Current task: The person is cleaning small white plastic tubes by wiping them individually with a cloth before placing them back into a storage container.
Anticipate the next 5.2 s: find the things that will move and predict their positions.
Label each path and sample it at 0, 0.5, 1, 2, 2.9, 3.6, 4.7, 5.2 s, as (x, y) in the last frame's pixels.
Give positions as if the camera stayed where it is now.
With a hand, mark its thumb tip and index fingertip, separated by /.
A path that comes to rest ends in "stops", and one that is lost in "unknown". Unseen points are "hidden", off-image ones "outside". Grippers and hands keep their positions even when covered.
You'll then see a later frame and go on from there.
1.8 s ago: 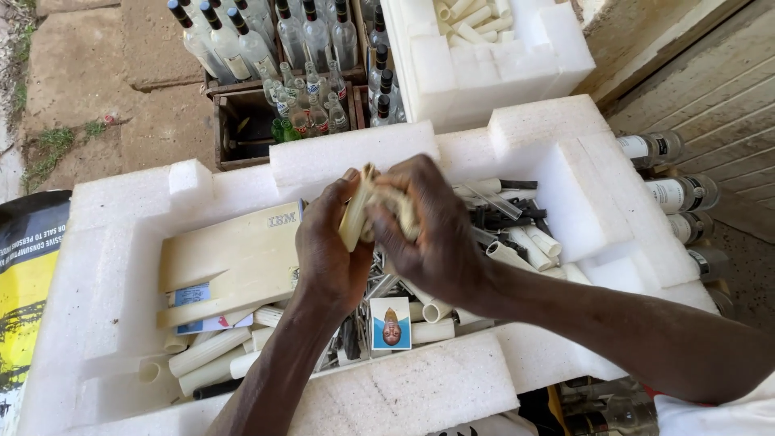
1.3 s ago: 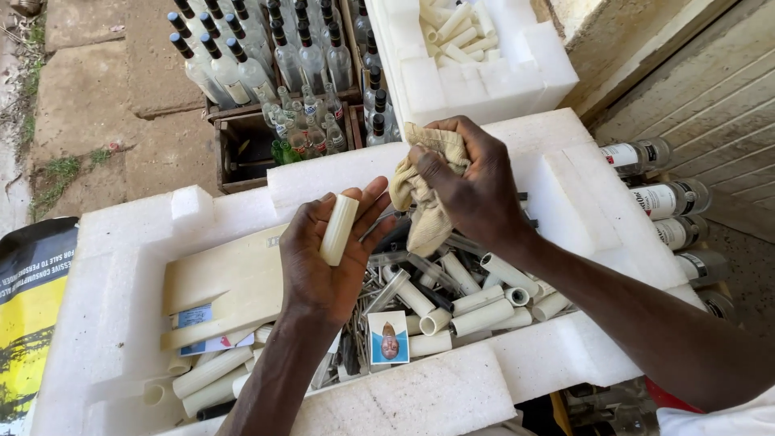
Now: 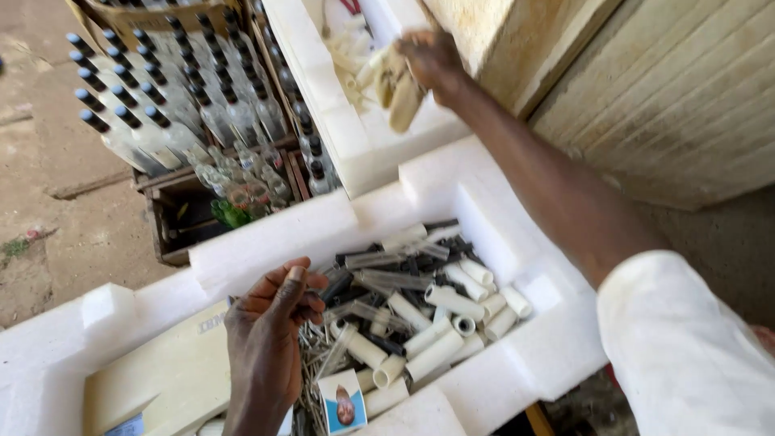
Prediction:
beige wiping cloth: (397, 85) (511, 213) (464, 291) (386, 285) (332, 272) (344, 270) (333, 262) (332, 281)
white ribbed plastic tube: (455, 303) (455, 303) (437, 287) (334, 284) (319, 282) (337, 285) (308, 274) (306, 271)
left hand: (298, 270)/(310, 262) (315, 276)/(328, 270) (331, 286)/(337, 273) (364, 315)/(310, 236) (349, 302)/(286, 235) (361, 319)/(313, 250) (340, 302)/(296, 231) (342, 306)/(273, 235)
right hand: (398, 41)/(396, 46) (447, 184)/(453, 196) (437, 304)/(438, 289) (323, 253)/(335, 267) (328, 286)/(295, 259) (336, 299)/(319, 294) (319, 282)/(295, 215) (308, 270)/(284, 269)

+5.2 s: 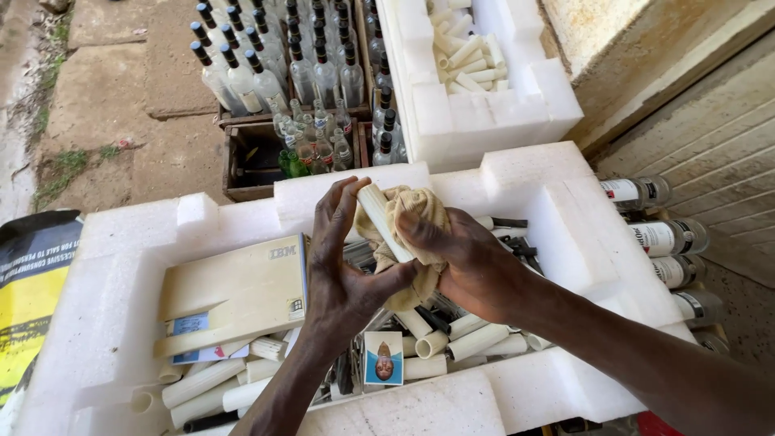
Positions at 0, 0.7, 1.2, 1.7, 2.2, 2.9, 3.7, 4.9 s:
beige wiping cloth: (414, 236) (429, 216) (412, 218) (424, 200) (425, 225) (424, 229) (418, 249) (417, 225)
white ribbed plastic tube: (386, 223) (416, 238) (380, 216) (423, 250) (392, 226) (392, 231) (393, 223) (377, 220)
left hand: (414, 263)/(367, 180) (432, 284)/(399, 190) (407, 253)/(367, 190) (435, 287)/(405, 196) (411, 267)/(374, 183) (408, 272)/(372, 187) (422, 265)/(372, 177) (407, 259)/(368, 191)
right hand: (402, 217)/(368, 215) (422, 188)/(392, 202) (382, 247)/(392, 216) (405, 204)/(387, 205) (399, 234)/(375, 227) (400, 227)/(386, 239) (410, 218)/(374, 232) (393, 244)/(396, 251)

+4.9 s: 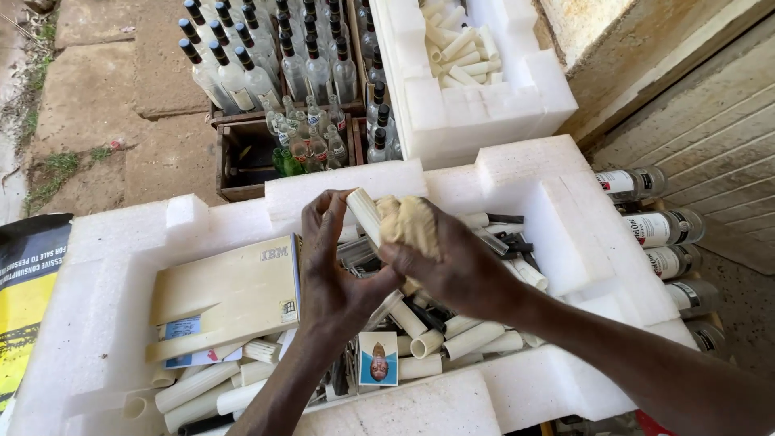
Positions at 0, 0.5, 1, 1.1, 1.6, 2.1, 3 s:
beige wiping cloth: (409, 226) (416, 220) (408, 226) (418, 218) (400, 233) (412, 211) (413, 220)
white ribbed plastic tube: (369, 222) (401, 241) (380, 224) (400, 247) (369, 224) (404, 254) (406, 250)
left hand: (400, 261)/(360, 192) (423, 277)/(381, 198) (412, 273)/(377, 194) (414, 285)/(382, 197) (394, 260)/(365, 203) (420, 287)/(390, 213) (418, 290)/(390, 206)
right hand: (385, 246)/(389, 252) (398, 207)/(376, 229) (379, 248)/(383, 227) (385, 229)/(383, 243) (377, 257)/(376, 235) (388, 212)/(377, 231) (394, 210)/(380, 226)

